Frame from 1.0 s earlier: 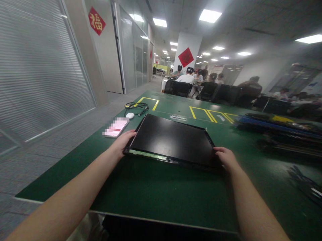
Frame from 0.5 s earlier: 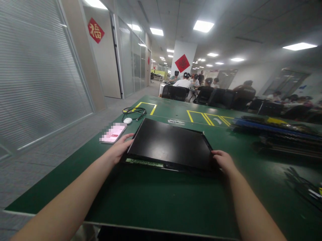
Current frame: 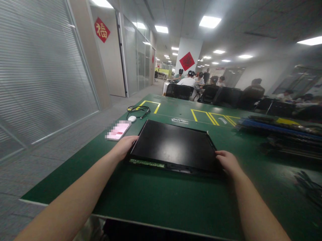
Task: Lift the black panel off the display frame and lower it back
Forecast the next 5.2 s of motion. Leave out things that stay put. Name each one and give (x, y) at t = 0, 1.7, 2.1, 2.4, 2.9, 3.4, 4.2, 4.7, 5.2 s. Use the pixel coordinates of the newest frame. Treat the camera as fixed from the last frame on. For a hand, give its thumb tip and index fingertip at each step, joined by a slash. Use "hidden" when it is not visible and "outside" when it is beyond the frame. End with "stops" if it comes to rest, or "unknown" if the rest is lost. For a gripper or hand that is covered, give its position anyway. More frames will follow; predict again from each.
thin black display panel: (176, 145) (187, 139) (189, 141) (211, 141) (241, 141) (245, 145) (241, 144) (239, 144) (237, 145)
left hand: (142, 140)/(144, 139) (145, 136)/(145, 134) (143, 134)/(145, 135) (147, 146)/(148, 140) (149, 152)/(150, 147) (149, 153)/(150, 148) stops
right hand: (217, 157)/(213, 153) (232, 145)/(221, 144) (234, 147)/(235, 149) unknown

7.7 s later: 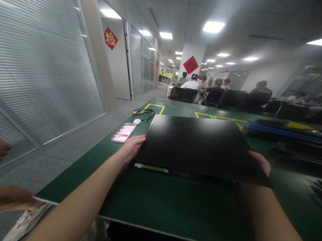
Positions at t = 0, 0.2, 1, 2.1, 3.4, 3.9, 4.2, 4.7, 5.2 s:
thin black display panel: (195, 144) (192, 144) (169, 139) (176, 142) (179, 145) stops
left hand: (147, 140)/(149, 136) (144, 137)/(147, 133) (130, 128)/(130, 127) (143, 136)/(147, 129) (147, 141)/(151, 133) stops

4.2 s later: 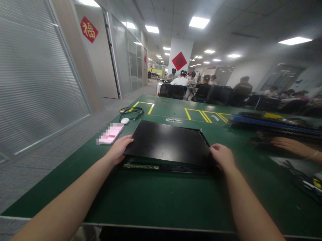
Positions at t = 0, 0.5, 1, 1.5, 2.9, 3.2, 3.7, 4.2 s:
left hand: (135, 140)/(138, 135) (135, 140)/(138, 134) (137, 141)/(139, 133) (137, 141)/(139, 134) (138, 140)/(139, 135) (137, 139)/(138, 133) (139, 139)/(138, 135) (136, 144)/(137, 142)

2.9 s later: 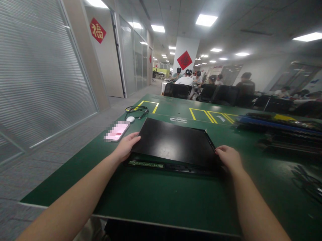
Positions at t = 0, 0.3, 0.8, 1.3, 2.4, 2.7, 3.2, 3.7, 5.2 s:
left hand: (143, 138)/(144, 133) (142, 137)/(143, 132) (144, 138)/(144, 133) (141, 143)/(142, 140) (140, 145)/(140, 141) (140, 145)/(141, 141) (142, 144)/(139, 130) (140, 159)/(146, 145) (139, 159)/(146, 148)

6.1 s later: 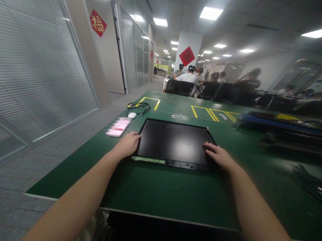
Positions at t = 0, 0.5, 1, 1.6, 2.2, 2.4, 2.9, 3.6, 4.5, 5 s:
left hand: (138, 140)/(142, 138) (138, 141)/(143, 137) (138, 140)/(142, 137) (144, 155)/(146, 138) (142, 154)/(148, 143) (142, 153)/(148, 144) (140, 139)/(140, 134) (136, 141)/(139, 140) (139, 134)/(140, 128) (140, 135)/(140, 129)
right hand: (206, 151)/(202, 146) (207, 151)/(203, 146) (208, 149)/(205, 146) (216, 150)/(213, 147) stops

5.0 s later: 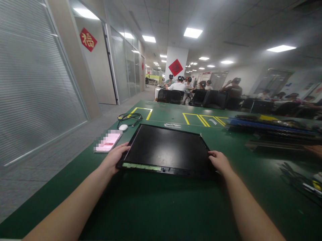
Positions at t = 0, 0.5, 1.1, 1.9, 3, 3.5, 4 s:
thin black display panel: (168, 148) (170, 147) (170, 148) (169, 146) (181, 141) (218, 132) (234, 143)
right hand: (210, 157)/(207, 153) (210, 157)/(208, 153) (211, 157)/(208, 154) (209, 156)/(207, 153) (220, 147)/(220, 147) (233, 146)/(234, 146) (238, 150)/(244, 151)

